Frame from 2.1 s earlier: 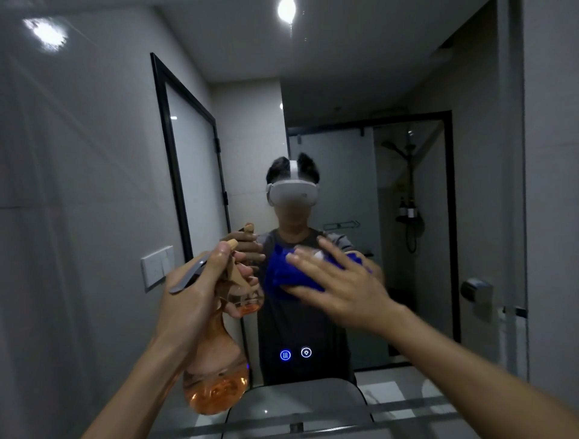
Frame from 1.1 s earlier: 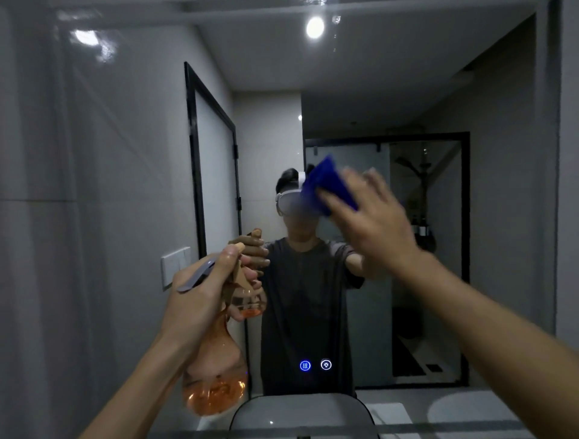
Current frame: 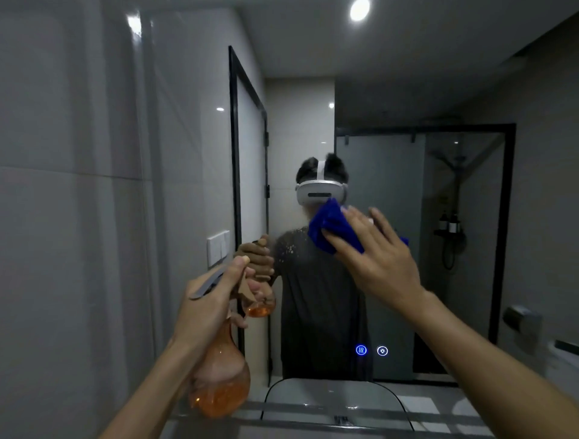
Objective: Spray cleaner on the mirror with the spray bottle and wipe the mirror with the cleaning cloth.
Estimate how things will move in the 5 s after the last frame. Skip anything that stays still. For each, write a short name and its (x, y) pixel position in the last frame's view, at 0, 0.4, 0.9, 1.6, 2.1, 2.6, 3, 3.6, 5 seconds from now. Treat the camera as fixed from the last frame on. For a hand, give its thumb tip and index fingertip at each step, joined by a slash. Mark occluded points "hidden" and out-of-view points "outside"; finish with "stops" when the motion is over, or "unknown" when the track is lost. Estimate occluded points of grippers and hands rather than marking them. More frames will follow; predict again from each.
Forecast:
orange spray bottle: (220, 358) (201, 343) (203, 340) (169, 355) (138, 361) (103, 409) (87, 388) (91, 389) outside
blue cleaning cloth: (335, 229) (284, 218) (321, 166) (250, 299) (230, 211) (219, 276) (170, 181) (159, 222) (455, 249)
left hand: (242, 262)/(254, 272) (213, 248)/(230, 256) (217, 244)/(234, 253) (188, 257)/(205, 266) (160, 258)/(179, 269) (119, 284)/(142, 307) (91, 275)/(118, 282) (103, 279)/(129, 286) (372, 314)/(384, 327)
right hand: (346, 243)/(333, 224) (293, 242)/(283, 218) (333, 192)/(321, 165) (271, 316)/(246, 306) (246, 241)/(227, 211) (241, 297)/(213, 277) (185, 213)/(163, 180) (195, 244)/(160, 218) (467, 271)/(456, 243)

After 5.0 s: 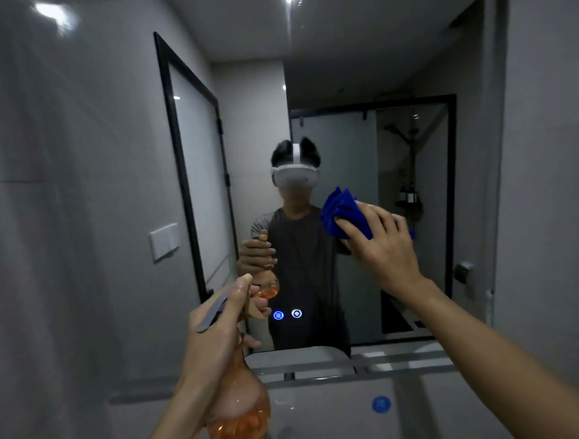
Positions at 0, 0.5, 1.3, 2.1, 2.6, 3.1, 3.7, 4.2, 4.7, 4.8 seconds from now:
orange spray bottle: (239, 387) (411, 413) (404, 417) (378, 421) (358, 429) (326, 432) (272, 438) outside outside outside
blue cleaning cloth: (346, 217) (478, 261) (428, 319) (422, 315) (472, 252) (338, 355) (343, 263) (345, 262) (379, 259) (375, 276)
left hand: (244, 280)/(261, 290) (411, 311)/(417, 323) (399, 335)/(404, 343) (373, 336)/(381, 344) (356, 337)/(368, 358) (318, 344)/(332, 351) (265, 345)/(280, 351) (250, 347)/(265, 352) (227, 356)/(243, 375) (221, 356)/(237, 377)
right hand: (359, 235)/(344, 212) (474, 281)/(476, 254) (429, 339)/(427, 317) (417, 334)/(416, 319) (464, 257)/(477, 245) (337, 371)/(327, 354) (336, 276)/(341, 262) (342, 276)/(344, 262) (370, 265)/(380, 251) (366, 280)/(377, 267)

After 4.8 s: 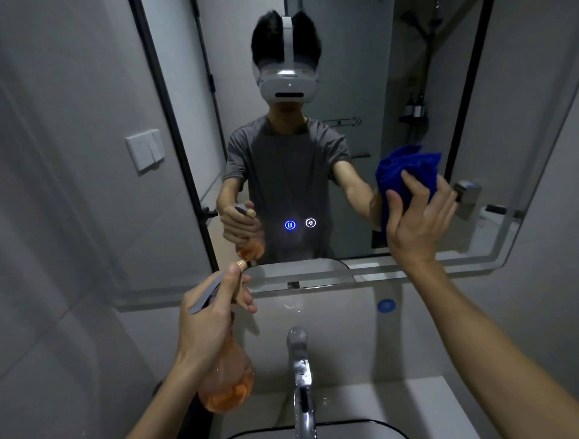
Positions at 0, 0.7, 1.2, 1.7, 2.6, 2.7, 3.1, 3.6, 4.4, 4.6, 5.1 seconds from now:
orange spray bottle: (227, 362) (157, 339) (180, 341) (185, 331) (180, 332) (185, 330) (172, 332) (175, 331) (145, 344) (135, 351) (115, 361)
blue cleaning cloth: (409, 179) (253, 140) (292, 281) (271, 81) (258, 222) (258, 225) (239, 239) (256, 222) (232, 283) (218, 240) (216, 111)
left hand: (233, 265)/(252, 286) (163, 249)/(184, 259) (186, 254)/(208, 257) (188, 242)/(211, 252) (183, 246)/(206, 251) (187, 244)/(211, 249) (173, 245)/(195, 251) (180, 244)/(202, 251) (149, 260)/(170, 263) (140, 262)/(163, 267) (122, 267)/(146, 279)
right hand: (396, 185)/(413, 169) (259, 159)/(250, 143) (294, 298)/(285, 284) (269, 104)/(272, 90) (260, 236)/(253, 227) (260, 241)/(252, 229) (239, 257)/(231, 246) (256, 240)/(250, 225) (235, 303)/(222, 293) (220, 246)/(214, 244) (211, 125)/(219, 115)

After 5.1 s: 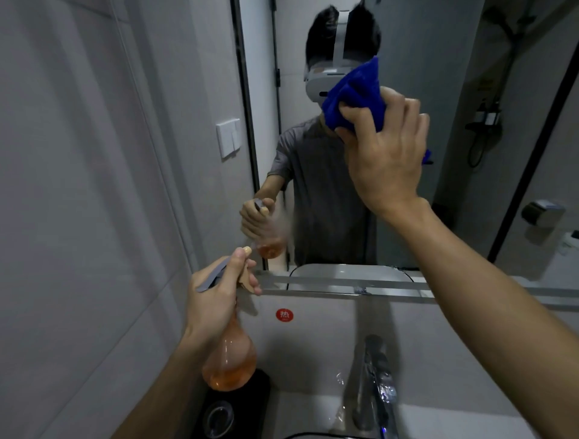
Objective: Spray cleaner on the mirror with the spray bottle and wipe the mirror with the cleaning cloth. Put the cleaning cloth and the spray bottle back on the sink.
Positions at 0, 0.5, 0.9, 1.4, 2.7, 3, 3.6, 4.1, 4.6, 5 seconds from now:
orange spray bottle: (231, 342) (194, 334) (156, 317) (141, 308) (331, 321) (394, 329) outside outside outside outside
blue cleaning cloth: (356, 100) (273, 208) (226, 225) (214, 240) (395, 252) (521, 254) (482, 338) outside outside outside
left hand: (240, 250)/(256, 264) (196, 244)/(214, 251) (163, 226)/(186, 235) (133, 224)/(162, 226) (309, 237)/(326, 247) (366, 243)/(376, 254) (404, 321)/(402, 305) outside outside outside
right hand: (349, 114)/(356, 104) (278, 219)/(269, 208) (238, 235)/(221, 228) (206, 254)/(193, 243) (386, 262)/(389, 246) (505, 256)/(524, 239) (465, 313)/(472, 286) outside/(306, 434) outside outside

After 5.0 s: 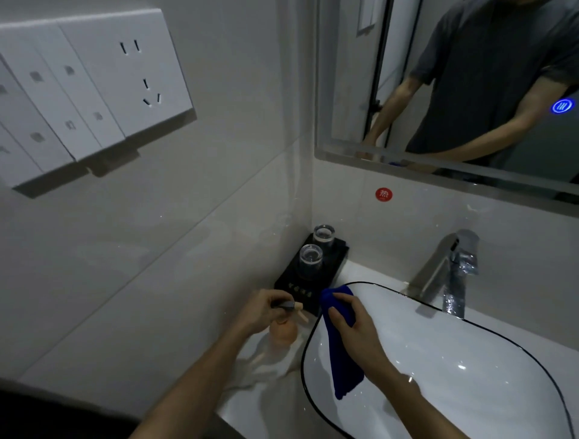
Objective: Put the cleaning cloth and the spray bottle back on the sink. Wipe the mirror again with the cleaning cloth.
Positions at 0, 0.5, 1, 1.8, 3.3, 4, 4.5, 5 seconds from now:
orange spray bottle: (284, 326) (285, 329) (300, 331) hidden hidden hidden hidden hidden
blue cleaning cloth: (341, 339) (345, 340) (404, 286) outside outside hidden hidden hidden
left hand: (285, 313)/(293, 304) (285, 316)/(295, 306) (336, 269)/(352, 265) (573, 166)/outside outside unknown
right hand: (332, 310)/(334, 296) (337, 309)/(340, 294) (404, 253)/(413, 238) outside outside unknown

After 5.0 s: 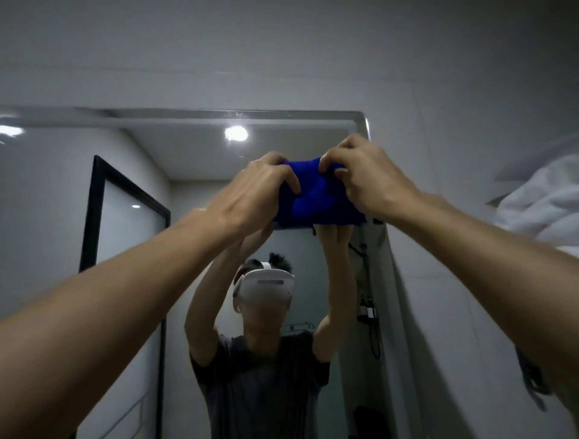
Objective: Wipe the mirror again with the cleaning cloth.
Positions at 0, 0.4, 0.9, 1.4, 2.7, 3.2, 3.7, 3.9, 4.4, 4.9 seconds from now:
blue cleaning cloth: (317, 194) (323, 206) (332, 137) (340, 144) outside outside outside (289, 390) (276, 207) (273, 132)
left hand: (284, 195)/(294, 192) (303, 202)/(302, 193) (320, 142)/(323, 103) (322, 153)/(328, 112) outside outside outside (249, 427)/(270, 377) (253, 214)/(263, 182) (246, 138)/(263, 98)
right hand: (345, 173)/(320, 165) (340, 208)/(336, 186) (345, 144)/(340, 102) (349, 148)/(341, 111) outside outside outside (317, 411)/(299, 362) (300, 228)/(285, 180) (291, 142)/(275, 95)

